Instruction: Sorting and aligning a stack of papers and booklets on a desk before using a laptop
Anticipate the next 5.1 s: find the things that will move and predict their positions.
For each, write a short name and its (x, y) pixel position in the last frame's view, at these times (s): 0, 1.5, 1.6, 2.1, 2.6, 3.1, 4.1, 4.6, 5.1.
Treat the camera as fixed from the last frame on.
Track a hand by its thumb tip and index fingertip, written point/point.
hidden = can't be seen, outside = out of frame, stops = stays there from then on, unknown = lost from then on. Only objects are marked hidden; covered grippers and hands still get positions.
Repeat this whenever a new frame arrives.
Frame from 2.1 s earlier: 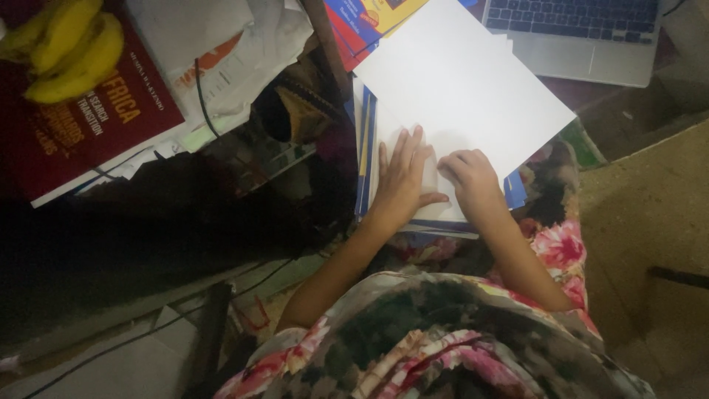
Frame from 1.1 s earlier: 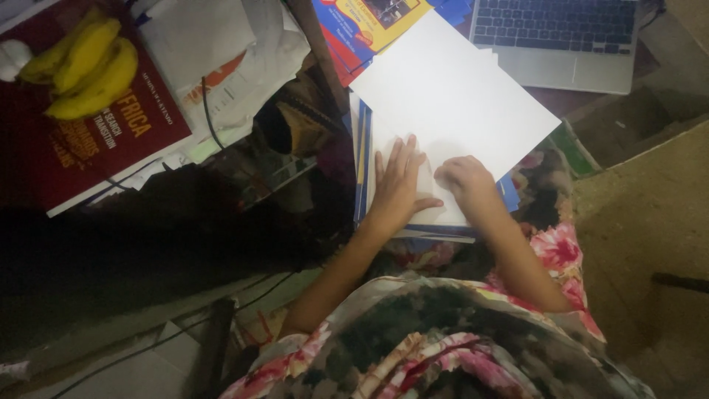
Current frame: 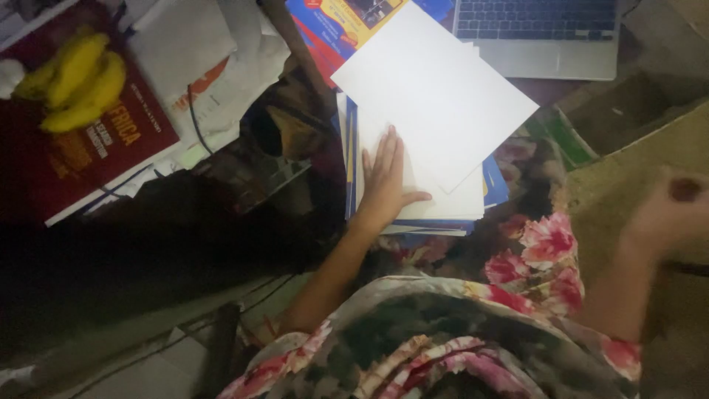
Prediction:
left hand: (429, 201)/(399, 140) (419, 166)/(412, 139) stops
right hand: (646, 170)/(661, 172) (436, 183)/(431, 177) (436, 183)/(431, 176) (438, 183)/(432, 177) (435, 186)/(429, 180) (438, 186)/(429, 179) stops

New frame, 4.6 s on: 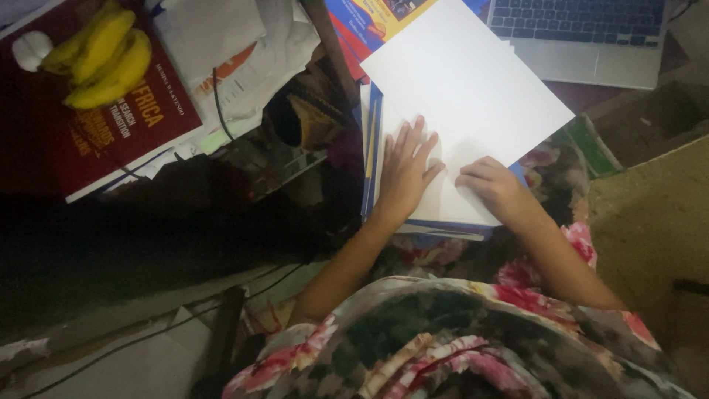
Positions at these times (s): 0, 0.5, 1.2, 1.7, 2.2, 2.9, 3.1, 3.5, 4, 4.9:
left hand: (441, 164)/(436, 136) (440, 164)/(436, 135) (441, 165)/(436, 135) (441, 164)/(436, 135) (441, 165)/(436, 135) (440, 164)/(436, 136) (441, 165)/(436, 137) (437, 166)/(436, 139) (454, 181)/(450, 174) (360, 149)/(357, 147)
right hand: (465, 189)/(458, 182) (463, 186)/(454, 179) (460, 186)/(455, 178) (460, 182)/(453, 175) (460, 182)/(455, 176) (460, 187)/(455, 177) (448, 180)/(452, 172) (607, 140)/(598, 135) (665, 184)/(695, 182) (471, 206)/(467, 175)

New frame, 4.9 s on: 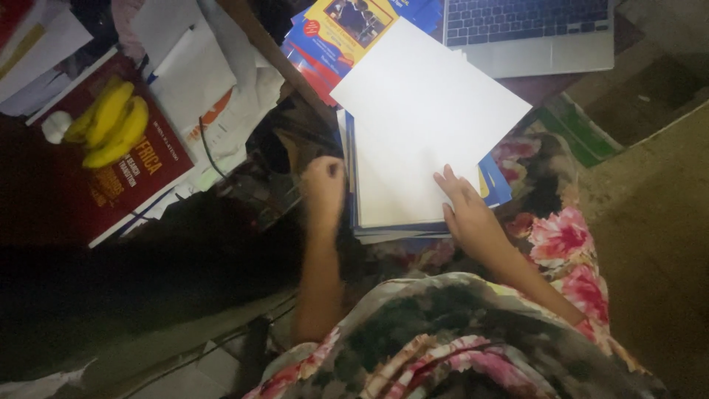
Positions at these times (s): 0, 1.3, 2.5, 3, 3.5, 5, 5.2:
left hand: (341, 166)/(338, 165) (338, 172)/(342, 162) (440, 187)/(437, 185) (440, 191)/(437, 188) (440, 194)/(437, 191) (433, 194)/(439, 188) (435, 197)/(436, 194)
right hand: (446, 204)/(435, 175) (508, 204)/(508, 197) (448, 192)/(447, 187) (445, 199)/(445, 191) stops

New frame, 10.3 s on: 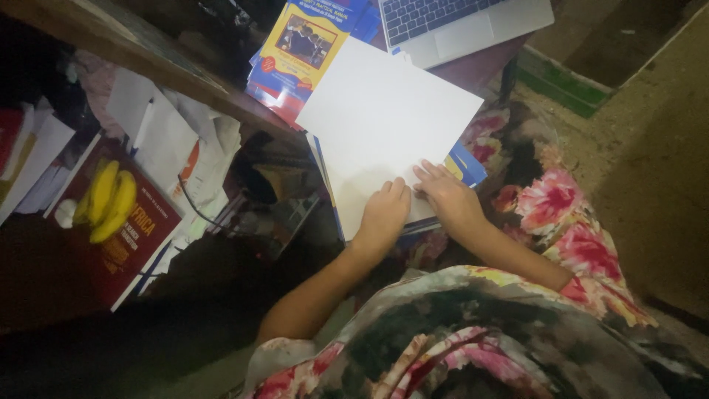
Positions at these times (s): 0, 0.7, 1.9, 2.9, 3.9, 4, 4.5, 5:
left hand: (406, 196)/(403, 200) (405, 229)/(401, 222) (392, 199)/(394, 194) (400, 195)/(402, 192) (403, 197)/(402, 197) (401, 196)/(402, 196) (405, 196)/(407, 196) (403, 195)/(399, 196)

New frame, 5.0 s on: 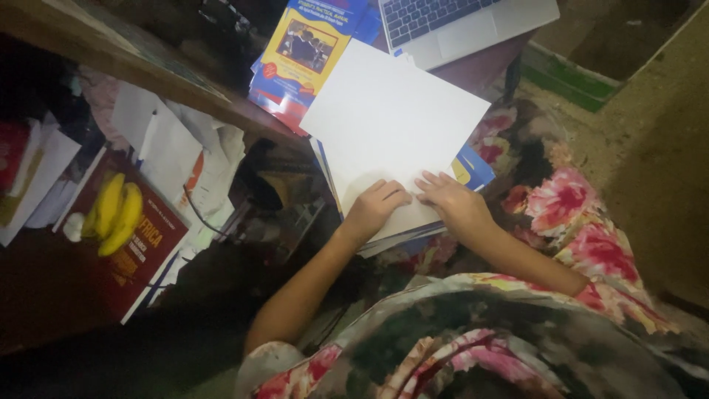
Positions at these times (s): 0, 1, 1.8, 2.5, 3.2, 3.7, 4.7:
left hand: (411, 200)/(408, 201) (399, 201)/(399, 199) (403, 184)/(400, 161) stops
right hand: (424, 199)/(416, 199) (426, 199)/(422, 199) (409, 193)/(405, 189) (403, 197)/(401, 194) stops

